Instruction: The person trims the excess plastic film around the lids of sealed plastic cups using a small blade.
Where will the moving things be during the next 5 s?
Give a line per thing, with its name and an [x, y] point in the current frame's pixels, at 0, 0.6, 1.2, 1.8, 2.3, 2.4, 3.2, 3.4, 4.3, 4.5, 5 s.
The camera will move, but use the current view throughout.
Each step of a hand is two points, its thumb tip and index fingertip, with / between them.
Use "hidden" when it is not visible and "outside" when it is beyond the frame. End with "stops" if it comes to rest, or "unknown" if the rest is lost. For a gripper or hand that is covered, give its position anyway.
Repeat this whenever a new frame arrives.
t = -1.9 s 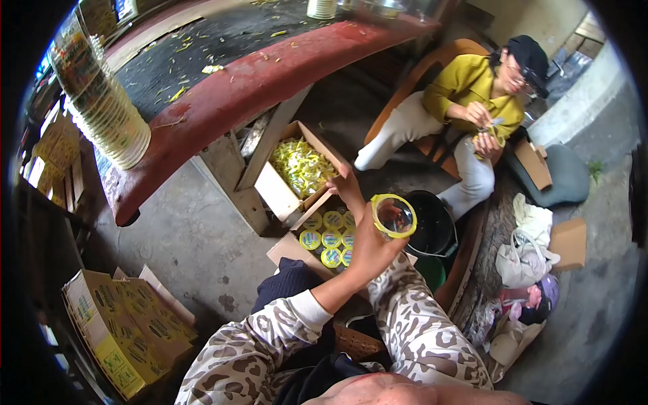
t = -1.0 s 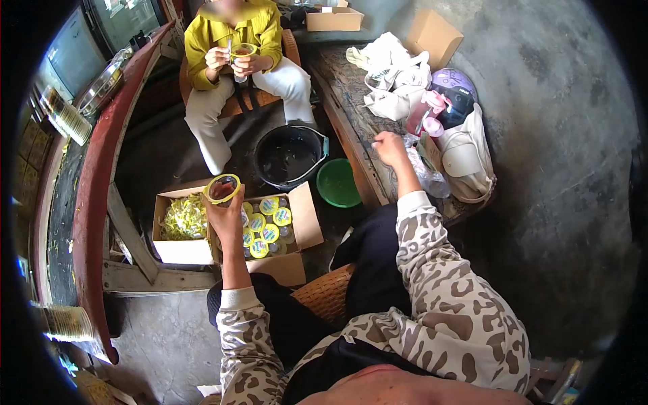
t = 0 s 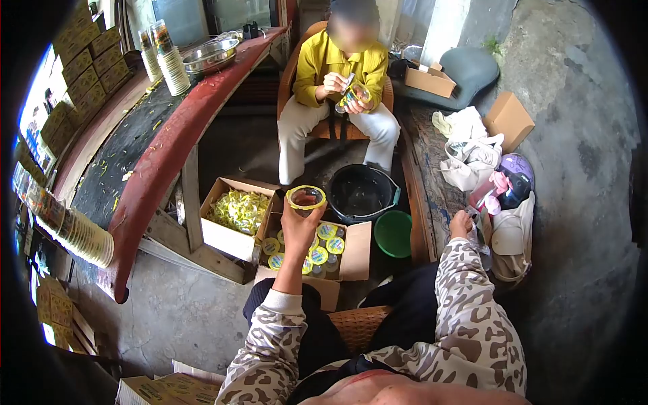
clear plastic cup with yellow rim: [305, 199] [326, 202] [339, 214] [339, 217] [337, 222] [341, 222] [340, 213] [336, 211] [349, 216] [343, 214] [343, 215]
small metal blade: [472, 213] [426, 184] [358, 209] [356, 218] [355, 217] [357, 216] [365, 199] [366, 199] [368, 195] [370, 196] [366, 202]
left hand: [323, 203]/[308, 194] [342, 210]/[325, 192] [350, 225]/[338, 204] [350, 226]/[337, 211] [348, 228]/[342, 220] [349, 229]/[347, 222] [353, 227]/[342, 206] [350, 224]/[339, 203] [364, 226]/[350, 206] [358, 223]/[345, 201] [358, 224]/[339, 199]
right hand: [459, 217]/[458, 217] [433, 189]/[433, 188] [372, 214]/[373, 209] [367, 224]/[365, 214] [366, 225]/[363, 217] [368, 222]/[366, 214] [380, 208]/[381, 204] stops

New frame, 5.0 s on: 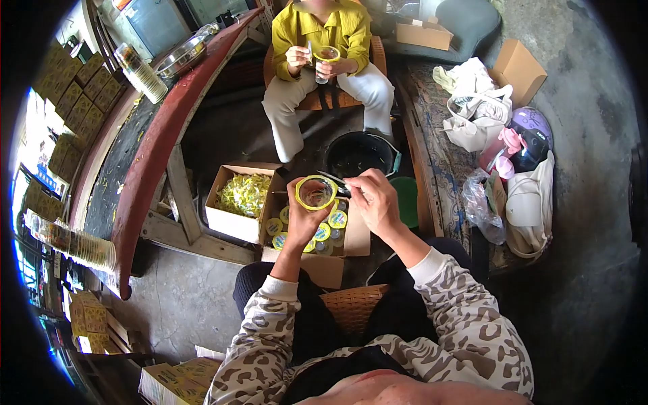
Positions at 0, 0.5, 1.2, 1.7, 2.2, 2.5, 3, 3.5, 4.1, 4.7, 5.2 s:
small metal blade: [333, 179] [329, 193] [331, 190] [333, 188] [333, 191] [330, 193] [330, 195] [330, 190] [328, 189] [335, 193] [339, 176]
left hand: [332, 203]/[309, 177] [325, 203]/[309, 185] [324, 210]/[319, 196] [324, 207]/[322, 188] [327, 214]/[324, 197] [328, 210]/[323, 191] [318, 210]/[322, 195] [325, 216]/[326, 200] [328, 207]/[323, 192] [328, 213]/[327, 199] [329, 213]/[329, 197]
right hand: [352, 186]/[350, 182] [348, 200]/[340, 190] unknown

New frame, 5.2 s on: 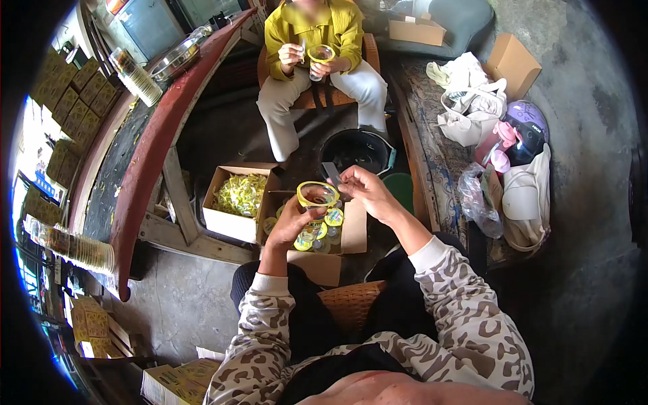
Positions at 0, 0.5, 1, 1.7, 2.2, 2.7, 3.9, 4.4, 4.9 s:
clear plastic cup with yellow rim: [317, 198] [320, 205] [319, 199] [303, 196] [284, 185] [300, 195] [308, 198] [310, 195] [318, 197]
small metal blade: [332, 173] [340, 170] [429, 144] [406, 170] [388, 174] [345, 166] [323, 196] [325, 179] [331, 191]
left hand: [323, 210]/[323, 194] [325, 219]/[326, 198] [324, 206]/[316, 193] [300, 194]/[297, 189] [287, 190]/[284, 184] [307, 192]/[303, 187] [316, 199]/[315, 194] [314, 198]/[315, 193] [323, 203]/[324, 196]
right hand: [338, 188]/[339, 184] [352, 179]/[357, 173] [433, 151]/[434, 147] [408, 174]/[410, 170] [394, 178]/[394, 174] [356, 173]/[356, 169] [330, 202]/[325, 195] [337, 192]/[335, 188] [335, 193]/[333, 188]

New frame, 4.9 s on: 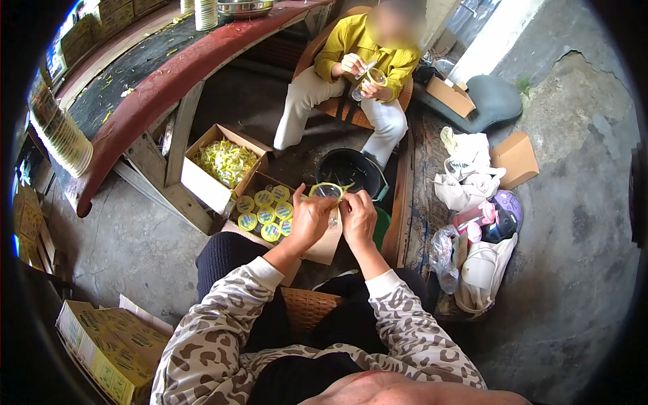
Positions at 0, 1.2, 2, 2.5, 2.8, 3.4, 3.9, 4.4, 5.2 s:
clear plastic cup with yellow rim: [328, 198] [330, 199] [326, 207] [328, 205] [335, 215] [327, 204] [323, 202] [323, 203] [331, 211]
small metal blade: [341, 198] hidden [337, 199] [336, 200] [346, 185] [335, 197] [332, 193] [330, 189] [345, 188]
left hand: [330, 206]/[334, 200] [333, 208]/[336, 200] [325, 197]/[325, 191] [328, 200]/[328, 196] [338, 211]/[336, 206] [327, 196]/[324, 194] [323, 200]/[321, 197] [327, 199]/[323, 194] [334, 205]/[330, 199]
right hand: [344, 201]/[345, 196] [345, 200]/[347, 197] [342, 203]/[345, 202] [338, 205]/[340, 200] [350, 198]/[351, 195] [340, 209]/[341, 204] [337, 209]/[338, 208] [336, 208]/[338, 209] [354, 199]/[356, 196]

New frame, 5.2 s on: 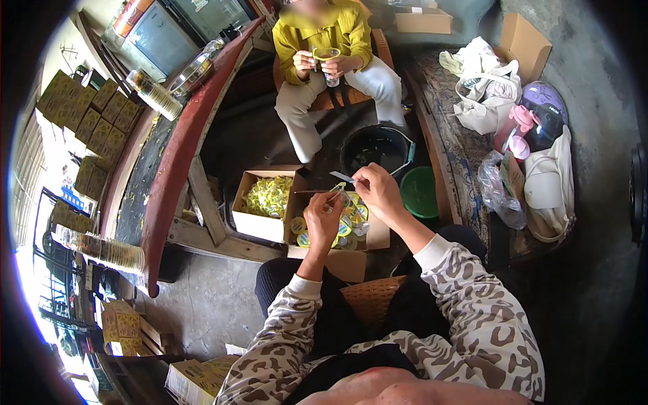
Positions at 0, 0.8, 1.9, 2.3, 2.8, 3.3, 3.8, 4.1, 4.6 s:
clear plastic cup with yellow rim: [341, 205] [339, 199] [334, 197] [328, 196] [340, 200] [323, 198] [337, 201] [329, 198] [338, 195]
small metal blade: [342, 177] [342, 183] [337, 185] [338, 192] [343, 180] stops
left hand: [341, 198]/[336, 194] [343, 201]/[340, 201] [337, 198]/[335, 196] [333, 198]/[332, 197] [346, 206]/[346, 203] [334, 197]/[330, 200] [345, 204]/[344, 203] [338, 200]/[335, 201] [344, 203]/[344, 194]
right hand: [357, 183]/[357, 179] [354, 199]/[354, 196] [351, 201]/[352, 200] [348, 201]/[347, 196] [355, 192]/[356, 192] [352, 194]/[351, 189] [354, 198]/[350, 195] [354, 194]/[353, 191] [356, 189]/[356, 186]

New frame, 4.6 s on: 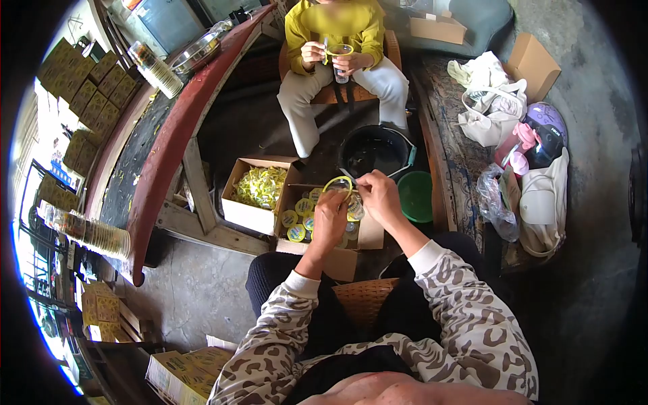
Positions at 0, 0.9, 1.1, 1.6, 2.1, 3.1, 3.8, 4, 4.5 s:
small metal blade: [348, 175] [347, 179] [352, 174] [343, 180] [348, 175] [340, 189] [342, 177] [340, 184] [342, 188]
left hand: [347, 200]/[347, 192] [345, 203]/[346, 198] [347, 200]/[343, 195] [339, 195]/[334, 190] [348, 204]/[347, 198] [338, 195]/[335, 198] [336, 193]/[334, 194] [334, 193]/[332, 194] [337, 198]/[336, 198]
right hand: [360, 187]/[360, 184] [353, 192]/[355, 186] [357, 187]/[359, 182] [357, 190]/[356, 184] [355, 186]/[354, 182] [350, 195]/[348, 190] [355, 188]/[353, 184] [351, 196]/[347, 192] [351, 197]/[347, 190]

